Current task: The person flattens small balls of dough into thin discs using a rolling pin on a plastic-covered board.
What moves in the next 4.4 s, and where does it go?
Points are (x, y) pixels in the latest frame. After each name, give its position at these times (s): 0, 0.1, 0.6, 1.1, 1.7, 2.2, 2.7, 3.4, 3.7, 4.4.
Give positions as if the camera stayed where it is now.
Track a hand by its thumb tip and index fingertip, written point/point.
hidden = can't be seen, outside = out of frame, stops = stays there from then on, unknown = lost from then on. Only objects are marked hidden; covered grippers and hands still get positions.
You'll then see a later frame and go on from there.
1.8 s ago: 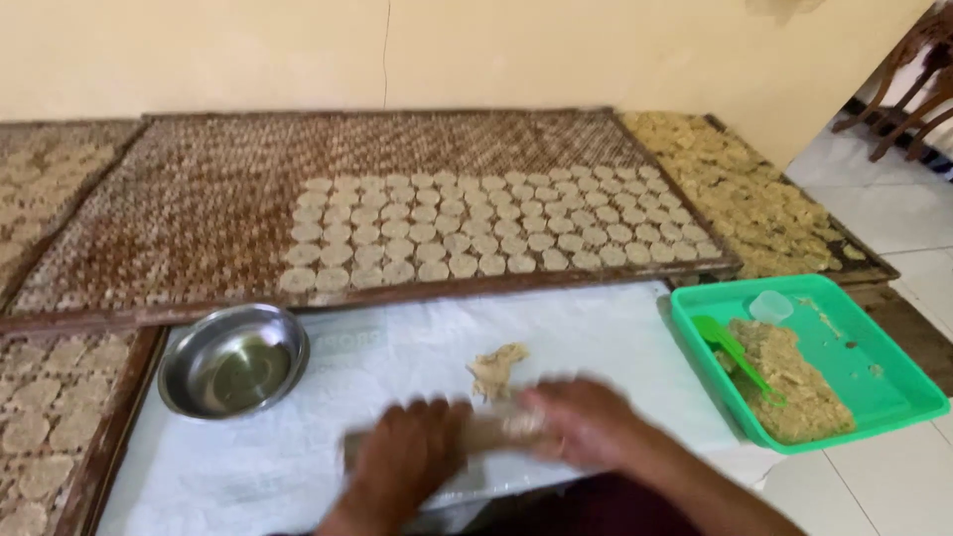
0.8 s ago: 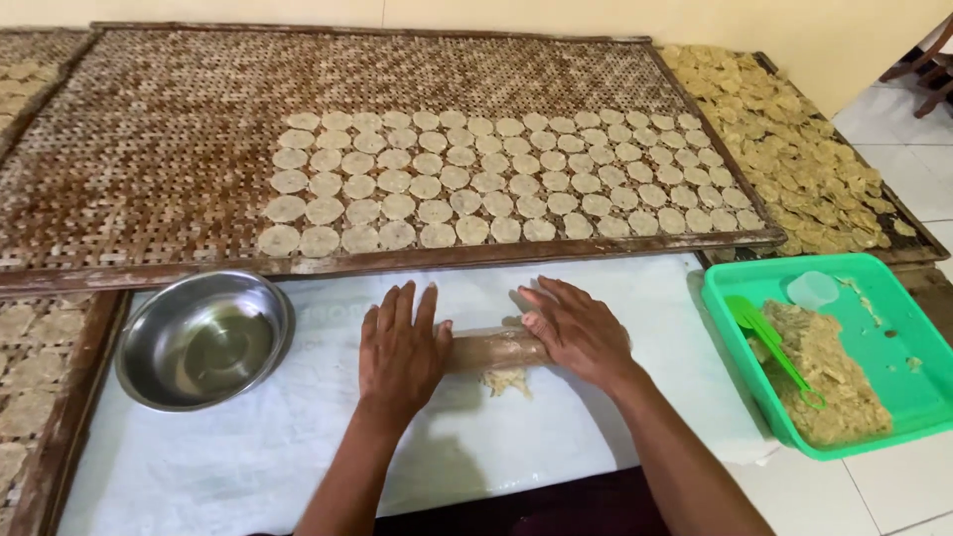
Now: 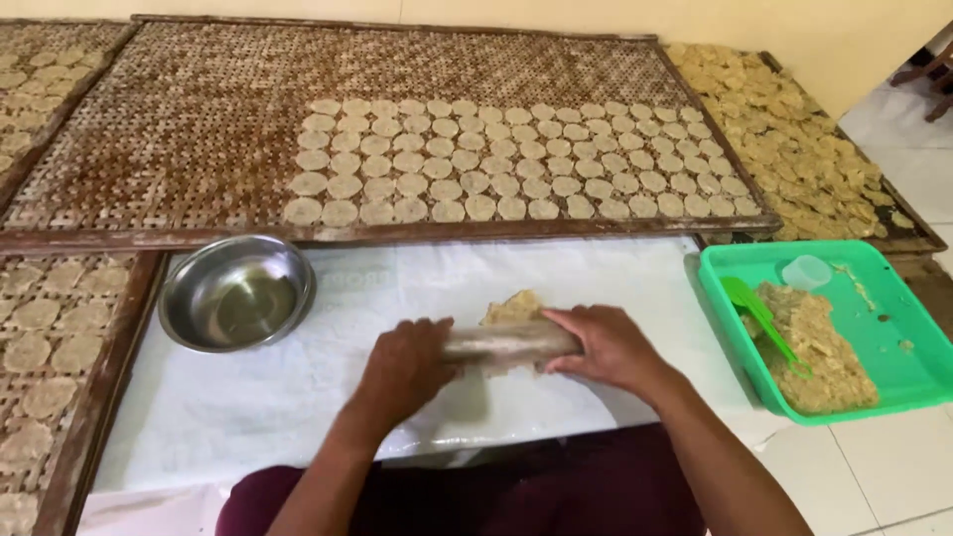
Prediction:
plastic-wrapped wooden rolling pin: (506, 342) (508, 340) (500, 355) (494, 324) (497, 351) (500, 364) (502, 396) (501, 356) (497, 372) (497, 347)
small piece of yellowish dough: (512, 319) (512, 319) (500, 305) (496, 290) (498, 308) (496, 321) (497, 328) (500, 327) (497, 331) (501, 344)
left hand: (457, 374)/(447, 319) (458, 373)/(446, 322) (463, 337)/(437, 289) (446, 286)/(435, 236) (443, 334)/(425, 298) (459, 393)/(431, 326) (463, 427)/(438, 357) (458, 319)/(439, 268) (453, 354)/(428, 312) (454, 319)/(432, 269)
right hand: (547, 374)/(545, 306) (550, 376)/(544, 310) (532, 346)/(537, 300) (528, 280)/(529, 246) (533, 319)/(534, 279) (537, 374)/(542, 313) (543, 427)/(540, 360) (531, 322)/(532, 278) (529, 355)/(532, 309) (529, 307)/(534, 271)

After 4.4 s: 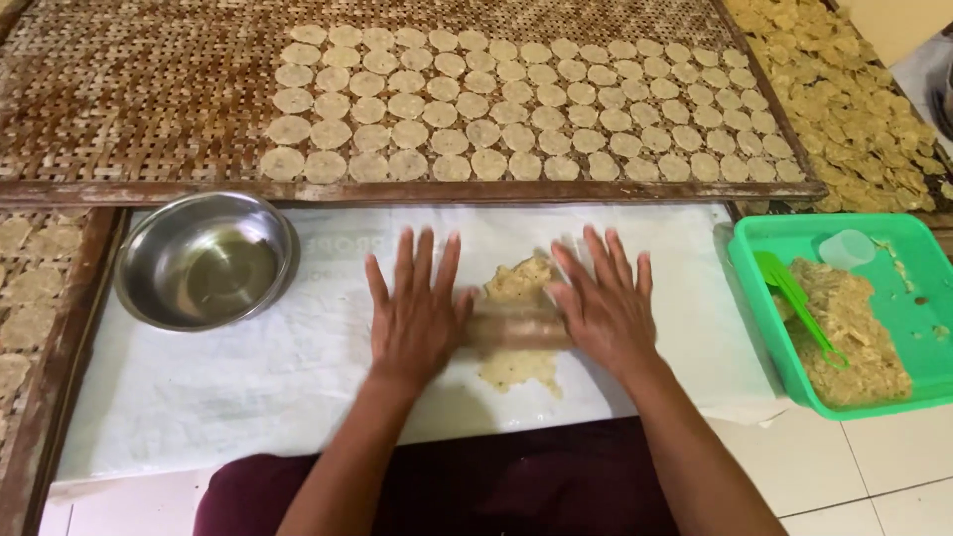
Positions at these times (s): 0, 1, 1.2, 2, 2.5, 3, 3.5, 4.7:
plastic-wrapped wooden rolling pin: (515, 328) (521, 386) (517, 391) (524, 413) (518, 350) (512, 305) (516, 338) (511, 333)
small piece of yellowish dough: (520, 325) (518, 319) (517, 314) (515, 354) (512, 351) (516, 345) (510, 336) (509, 335)
left hand: (470, 295)/(447, 239) (464, 420)/(459, 369) (446, 426)/(461, 370) (440, 436)/(461, 387) (475, 357)/(451, 306) (449, 272)/(441, 212) (466, 335)/(446, 280) (459, 281)/(448, 218)
right hand: (554, 286)/(560, 243) (553, 277)/(556, 247) (541, 274)/(543, 261) (557, 449)/(544, 369) (535, 379)/(536, 309) (531, 269)/(524, 229) (531, 334)/(533, 274) (544, 280)/(535, 245)

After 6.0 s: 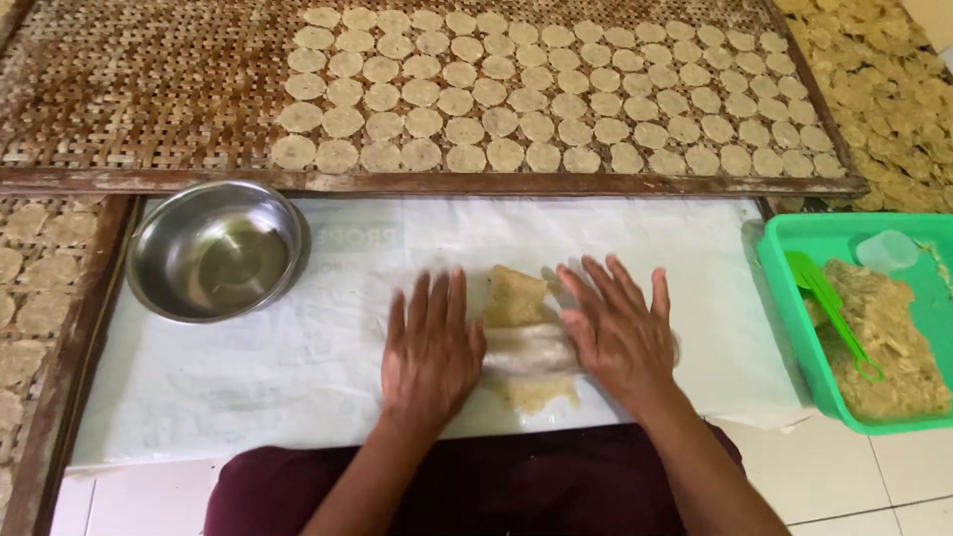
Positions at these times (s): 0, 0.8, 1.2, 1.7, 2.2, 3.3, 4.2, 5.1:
plastic-wrapped wooden rolling pin: (533, 350) (528, 331) (536, 364) (549, 365) (530, 367) (537, 383) (520, 298) (535, 374)
left hand: (476, 326)/(452, 269) (471, 309)/(447, 262) (481, 387)/(451, 326) (470, 396)/(472, 324) (487, 346)/(459, 279) (484, 406)/(452, 344) (482, 262)/(457, 206) (490, 402)/(462, 335)
right hand: (565, 311)/(565, 270) (543, 306)/(547, 257) (550, 375)/(567, 307) (583, 407)/(576, 332) (556, 348)/(555, 289) (564, 399)/(581, 326) (536, 251)/(537, 208) (549, 390)/(563, 321)

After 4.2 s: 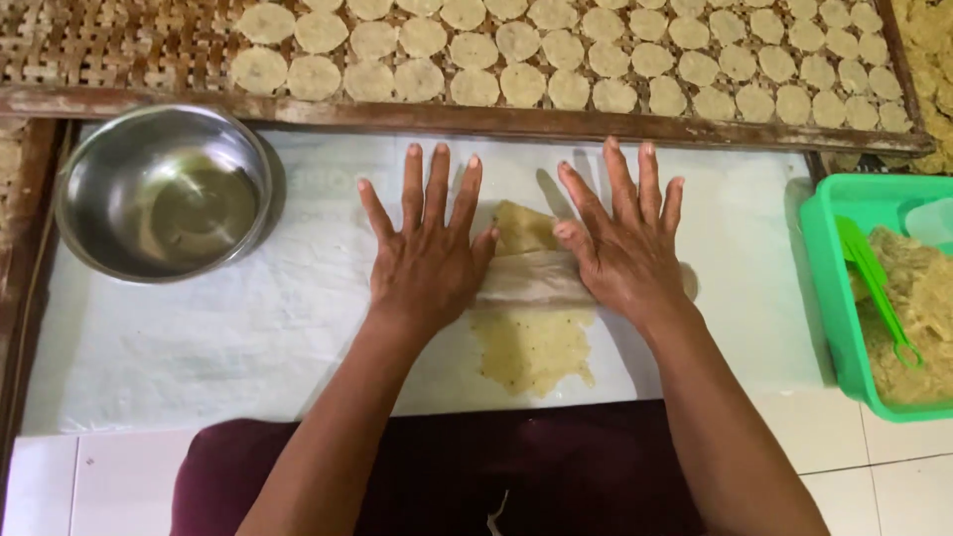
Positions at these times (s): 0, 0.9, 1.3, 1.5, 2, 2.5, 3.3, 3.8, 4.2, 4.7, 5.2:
plastic-wrapped wooden rolling pin: (536, 280) (548, 373) (561, 388) (554, 411) (547, 347) (545, 307) (555, 384) (549, 401) (545, 398) (554, 398) (555, 358)
small piece of yellowish dough: (529, 308) (531, 315) (532, 309) (530, 313) (532, 306) (528, 316) (528, 308) (528, 302) (528, 297) (524, 338) (532, 356)
left hand: (494, 233)/(470, 163) (494, 399)/(468, 325) (473, 408)/(483, 329) (493, 440)/(481, 353) (515, 308)/(482, 230) (503, 231)/(484, 157) (504, 393)/(460, 323) (509, 425)/(475, 347) (512, 424)/(478, 341) (505, 431)/(481, 347) (489, 399)/(483, 312)
right hand: (561, 226)/(565, 171) (562, 391)/(586, 314) (586, 431)/(590, 355) (569, 446)/(585, 367) (575, 325)/(571, 260) (576, 253)/(572, 201) (577, 411)/(585, 325) (575, 283)/(563, 236) (541, 253)/(540, 229) (566, 371)/(564, 335) (587, 400)/(586, 322)

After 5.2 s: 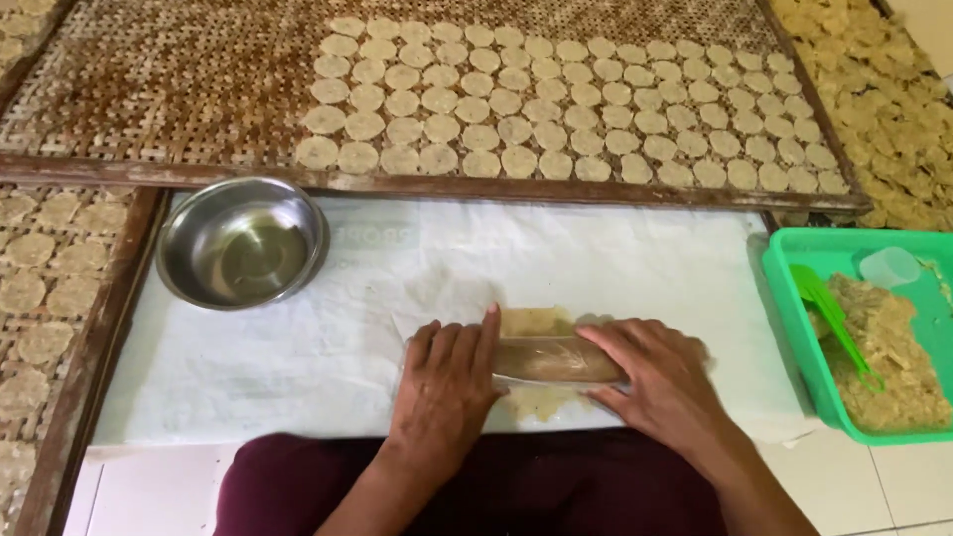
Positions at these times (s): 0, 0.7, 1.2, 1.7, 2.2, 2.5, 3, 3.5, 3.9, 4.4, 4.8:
plastic-wrapped wooden rolling pin: (555, 359) (540, 307) (546, 328) (550, 345) (552, 371) (545, 367) (547, 394) (534, 327) (538, 355) (546, 379) (534, 320)
small piece of yellowish dough: (536, 362) (533, 362) (537, 362) (535, 357) (535, 343) (533, 348) (531, 346) (534, 359) (534, 350) (533, 337) (531, 354)
left hand: (501, 397)/(492, 314) (497, 267)/(482, 208) (499, 307)/(478, 254) (500, 353)/(475, 297) (501, 403)/(483, 340) (478, 371)/(485, 334) (493, 421)/(485, 357) (490, 295)/(479, 233) (485, 328)/(468, 269) (492, 396)/(466, 326) (483, 285)/(462, 228)
right hand: (588, 403)/(580, 330) (560, 270)/(554, 234) (561, 313)/(559, 266) (562, 354)/(577, 291) (570, 402)/(591, 331) (589, 396)/(576, 330) (569, 421)/(585, 361) (563, 284)/(560, 235) (558, 328)/(557, 278) (569, 390)/(588, 325) (560, 279)/(561, 236)

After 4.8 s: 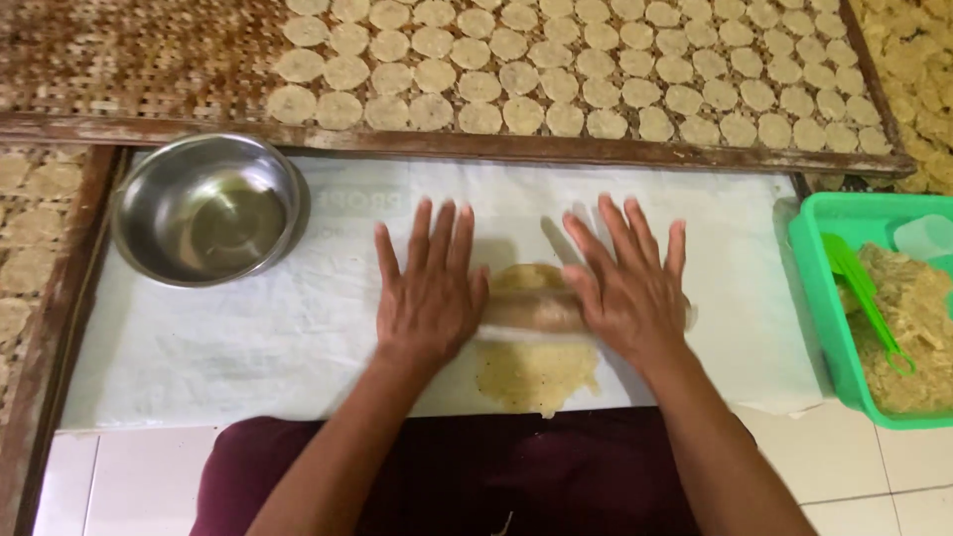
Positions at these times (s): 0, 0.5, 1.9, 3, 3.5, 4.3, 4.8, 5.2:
plastic-wrapped wooden rolling pin: (539, 311) (545, 292) (554, 481) (558, 482) (559, 479) (561, 478) (546, 483) (548, 337)
small piece of yellowish dough: (535, 345) (539, 336) (530, 371) (533, 369) (537, 365) (570, 248) (533, 345) (533, 345)
left hand: (483, 271)/(460, 208) (488, 235)/(474, 168) (499, 517)/(487, 452) (503, 524)/(490, 454) (505, 523)/(490, 453) (507, 519)/(493, 451) (495, 528)/(487, 451) (496, 383)/(491, 327)
right hand: (569, 266)/(571, 217) (563, 231)/(562, 183) (567, 397)/(549, 381) (569, 372)/(557, 338) (568, 360)/(575, 337) (600, 319)/(572, 276) (584, 463)/(570, 370) (590, 382)/(586, 306)

